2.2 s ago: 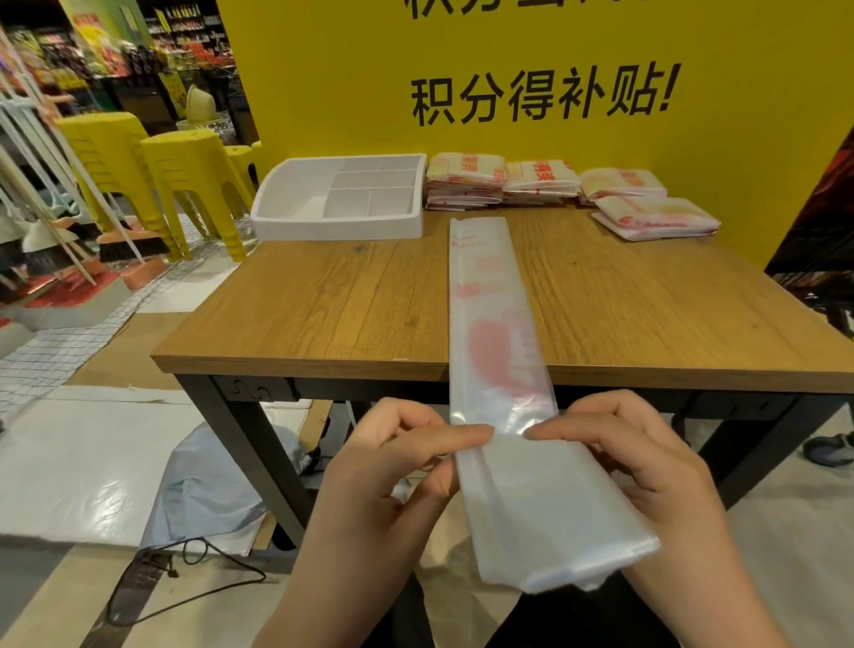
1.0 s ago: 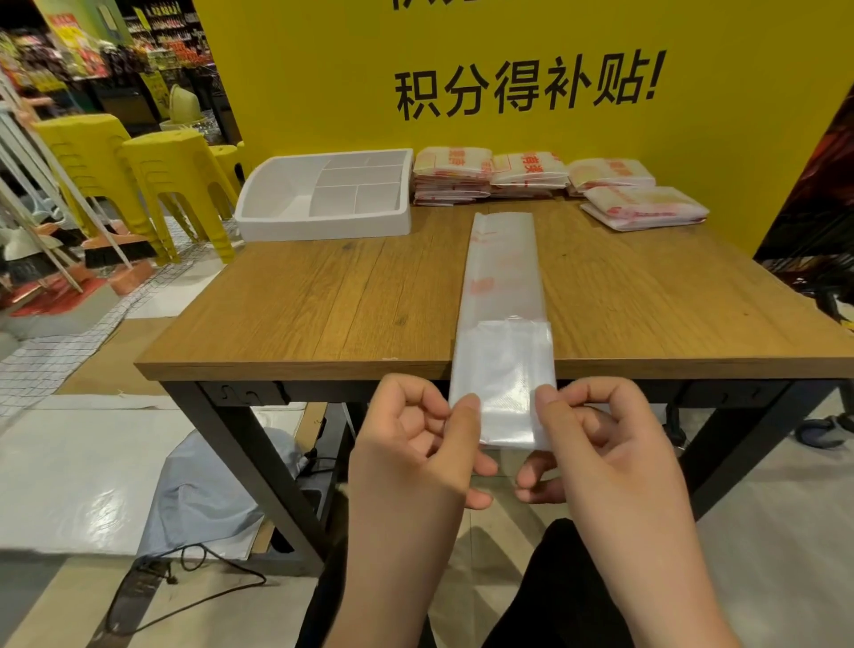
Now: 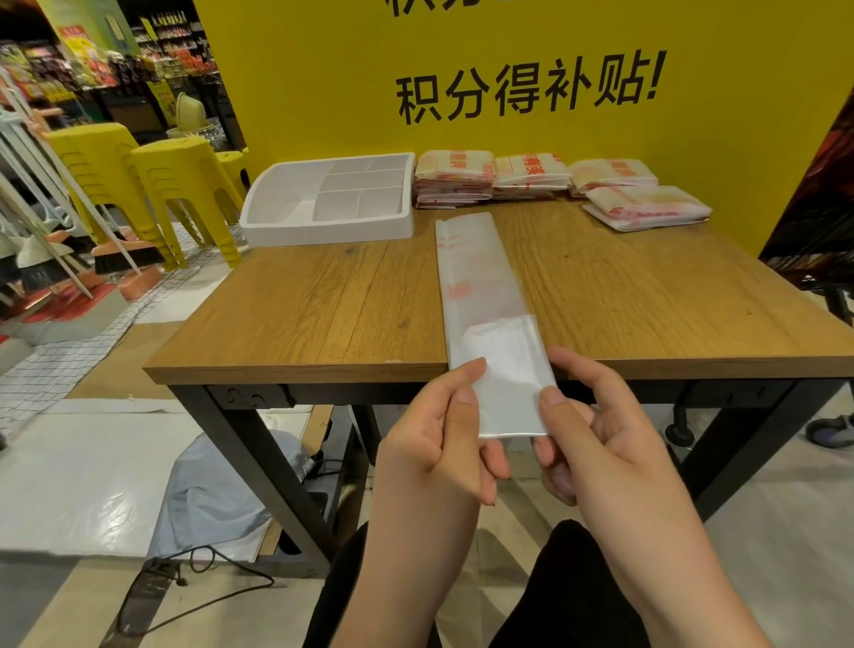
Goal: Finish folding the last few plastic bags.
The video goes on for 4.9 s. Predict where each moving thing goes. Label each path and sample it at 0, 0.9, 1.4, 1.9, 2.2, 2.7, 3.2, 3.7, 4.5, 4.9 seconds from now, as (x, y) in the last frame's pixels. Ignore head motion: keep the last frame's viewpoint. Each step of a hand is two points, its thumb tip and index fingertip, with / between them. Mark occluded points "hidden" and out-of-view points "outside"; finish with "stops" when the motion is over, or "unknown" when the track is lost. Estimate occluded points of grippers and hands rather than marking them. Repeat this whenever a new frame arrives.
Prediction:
white plastic bag with red print: (490, 329) (491, 338) (492, 354) (493, 357) (496, 363) (501, 378) (504, 338) (503, 333) (497, 312) (495, 301)
left hand: (470, 385)/(496, 362) (475, 406)/(491, 362) (454, 407)/(500, 371) (479, 413)/(494, 372) (447, 404)/(468, 362) (476, 434)/(477, 402) (466, 409)/(458, 408) (464, 391)/(455, 404) (472, 349)/(488, 339) (490, 349)/(489, 320)
right hand: (546, 386)/(545, 343) (547, 403)/(546, 353) (556, 422)/(556, 367) (544, 410)/(523, 370) (550, 417)/(524, 388) (562, 447)/(530, 412) (528, 405)/(523, 416) (530, 392)/(531, 400) (536, 348)/(520, 319) (518, 342)/(510, 312)

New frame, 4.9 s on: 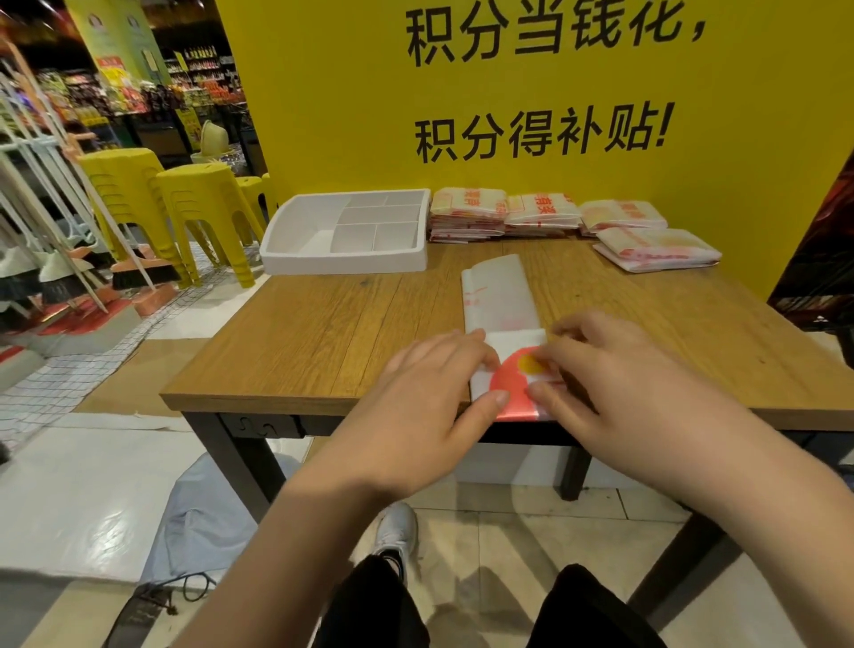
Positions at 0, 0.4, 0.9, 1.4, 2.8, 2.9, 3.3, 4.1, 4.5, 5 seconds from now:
white plastic bag with red print: (508, 342) (506, 338) (508, 339) (523, 393) (497, 341) (502, 340) (497, 345) (486, 340) (492, 340) (518, 359)
left hand: (503, 391)/(501, 359) (505, 403)/(493, 341) (506, 407)/(498, 336) (465, 415)/(488, 381) (478, 350)/(460, 317) (477, 356)/(462, 325) (465, 355)/(468, 332) (481, 361)/(483, 314) (495, 381)/(481, 314) (469, 379)/(473, 371)
right hand: (531, 384)/(523, 353) (520, 414)/(494, 334) (540, 415)/(523, 345) (569, 440)/(542, 392) (534, 349)/(536, 321) (529, 354)/(529, 330) (527, 360)/(520, 331) (511, 360)/(485, 313) (520, 378)/(497, 315) (540, 370)/(522, 374)

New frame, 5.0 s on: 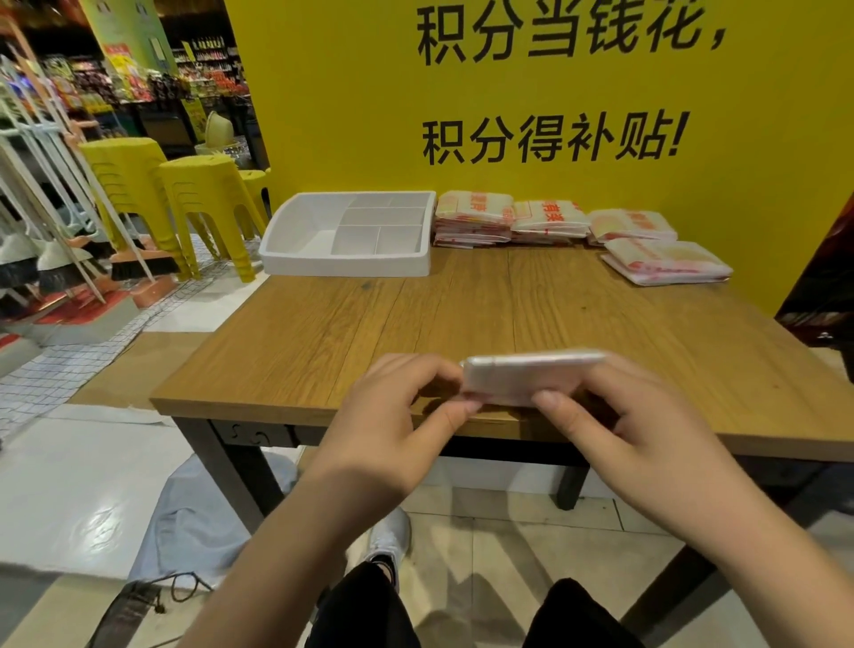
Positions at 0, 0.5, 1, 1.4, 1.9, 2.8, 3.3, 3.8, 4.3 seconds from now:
white plastic bag with red print: (523, 377) (496, 349) (491, 368) (500, 369) (493, 369) (503, 374) (498, 372) (490, 299) (473, 258)
left hand: (472, 396)/(476, 387) (473, 356)/(464, 316) (478, 367)/(479, 338) (481, 387)/(488, 333) (487, 352)/(491, 335) (472, 378)/(484, 344) (468, 380)/(487, 336) (459, 301)/(467, 292) (468, 275)/(454, 265)
right hand: (547, 390)/(528, 392) (513, 356)/(514, 296) (506, 364)/(487, 326) (523, 388)/(499, 329) (494, 361)/(486, 336) (532, 365)/(505, 340) (527, 379)/(504, 332) (509, 307)/(501, 298) (495, 268)/(492, 271)

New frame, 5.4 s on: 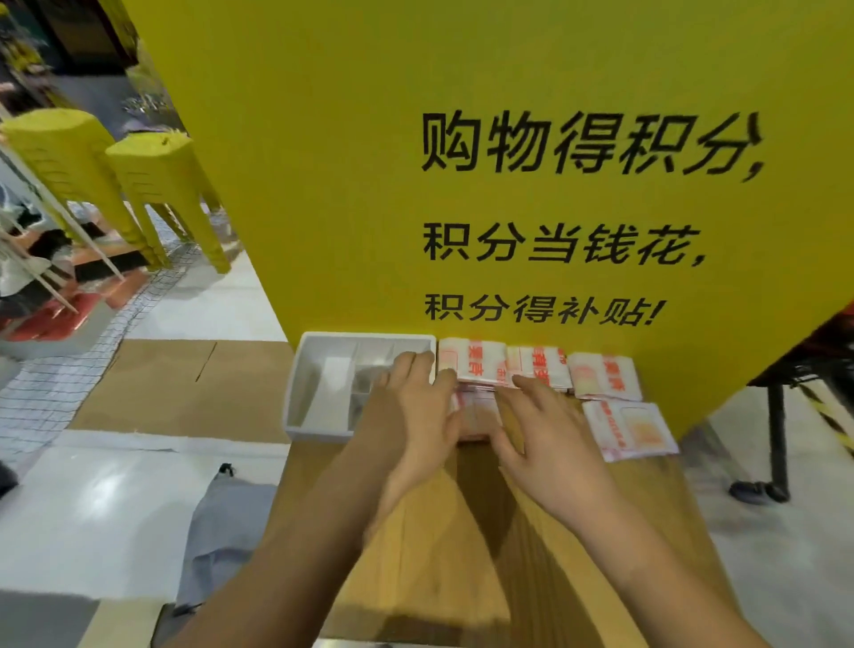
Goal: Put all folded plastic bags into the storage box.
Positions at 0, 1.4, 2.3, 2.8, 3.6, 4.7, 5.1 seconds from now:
white plastic bag with red print: (476, 414) (476, 414) (476, 414) (476, 414) (476, 399) (409, 395) (315, 407)
folded white plastic bag with red characters: (472, 361) (468, 353) (347, 388) (319, 399) (326, 369) (327, 359) (327, 359)
left hand: (459, 417)/(447, 380) (456, 387)/(455, 358) (328, 390)/(309, 376) (323, 432)/(310, 414) (335, 402)/(349, 377) (391, 380)/(395, 364) (310, 363)/(302, 358)
right hand: (496, 430)/(500, 392) (480, 353)/(485, 358) (362, 378)/(373, 356) (344, 393)/(344, 388) (427, 398)/(425, 392) (406, 397)/(409, 378) (332, 387)/(334, 373)

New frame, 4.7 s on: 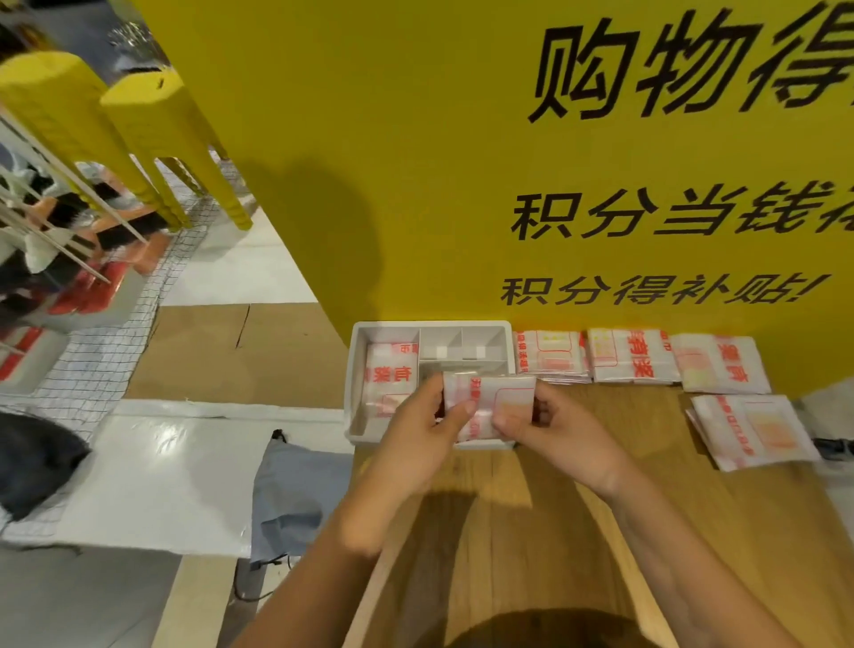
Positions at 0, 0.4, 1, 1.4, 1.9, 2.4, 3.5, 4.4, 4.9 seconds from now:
white plastic bag with red print: (490, 405) (379, 418) (392, 389) (395, 375) (385, 374) (385, 374) (385, 374) hidden hidden
folded white plastic bag with red characters: (631, 353) (631, 353) (631, 353) (631, 353) (631, 353) (633, 354) (647, 379) (385, 379) (385, 365)
folded white plastic bag with red and yellow square: (754, 428) (754, 428) (754, 428) (754, 428) (754, 428) (754, 428) (718, 439) (448, 430) (427, 418)
left hand: (474, 398)/(476, 374) (370, 372)/(360, 365) (375, 417)/(382, 395) (381, 408)/(390, 363) (441, 379)/(465, 342) (611, 366)/(617, 337) (649, 385)/(643, 366) (385, 413)/(376, 375) (378, 395)/(379, 359)
right hand: (494, 418)/(493, 390) (399, 401)/(400, 383) (405, 382)/(406, 374) (407, 419)/(396, 379) (514, 375)/(514, 361) (676, 388)/(684, 377) (758, 440)/(759, 427) (472, 407)/(465, 387) (446, 392)/(444, 374)

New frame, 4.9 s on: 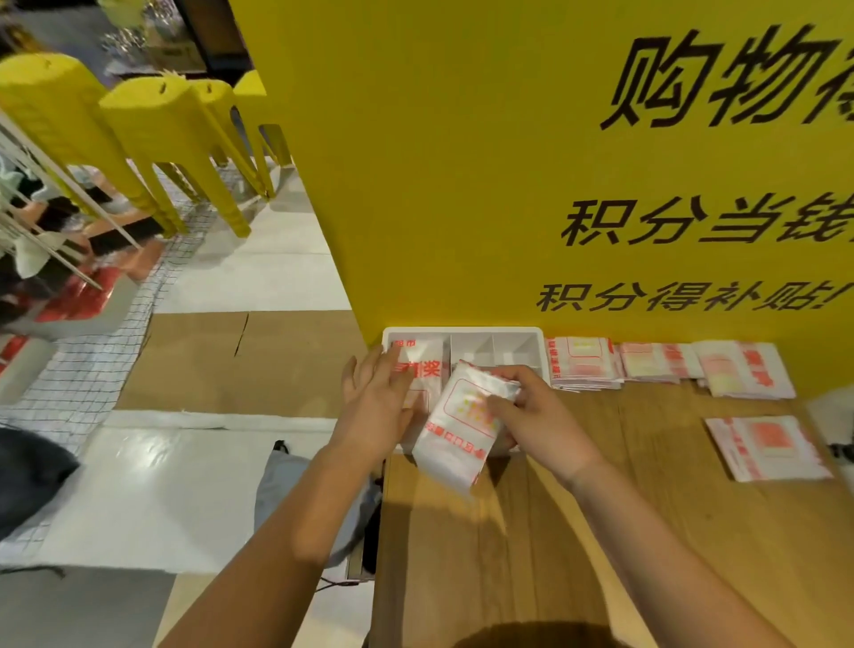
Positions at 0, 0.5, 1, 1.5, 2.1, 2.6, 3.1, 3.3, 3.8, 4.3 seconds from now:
folded white plastic bag with red characters: (418, 371) (395, 364) hidden hidden hidden hidden hidden hidden hidden hidden
folded white plastic bag with red and yellow square: (464, 425) (428, 399) (425, 383) (414, 385) (419, 375) (419, 373) (420, 373) (421, 371) (414, 379) (414, 379)
left hand: (411, 401)/(411, 366) (409, 412)/(400, 398) (405, 399)/(397, 400) (398, 398)/(374, 389) (397, 403)/(388, 390) (400, 423)/(407, 392) (396, 438)/(402, 389) (401, 433)/(403, 388) (547, 414)/(559, 375) (757, 463)/(746, 425)
right hand: (490, 398)/(487, 379) (446, 370)/(440, 349) (436, 359)/(434, 336) (433, 362)/(456, 322) (435, 422)/(428, 388) (434, 412)/(436, 386) (432, 415)/(432, 381) (437, 407)/(436, 380) (619, 440)/(619, 405) (795, 493)/(811, 471)

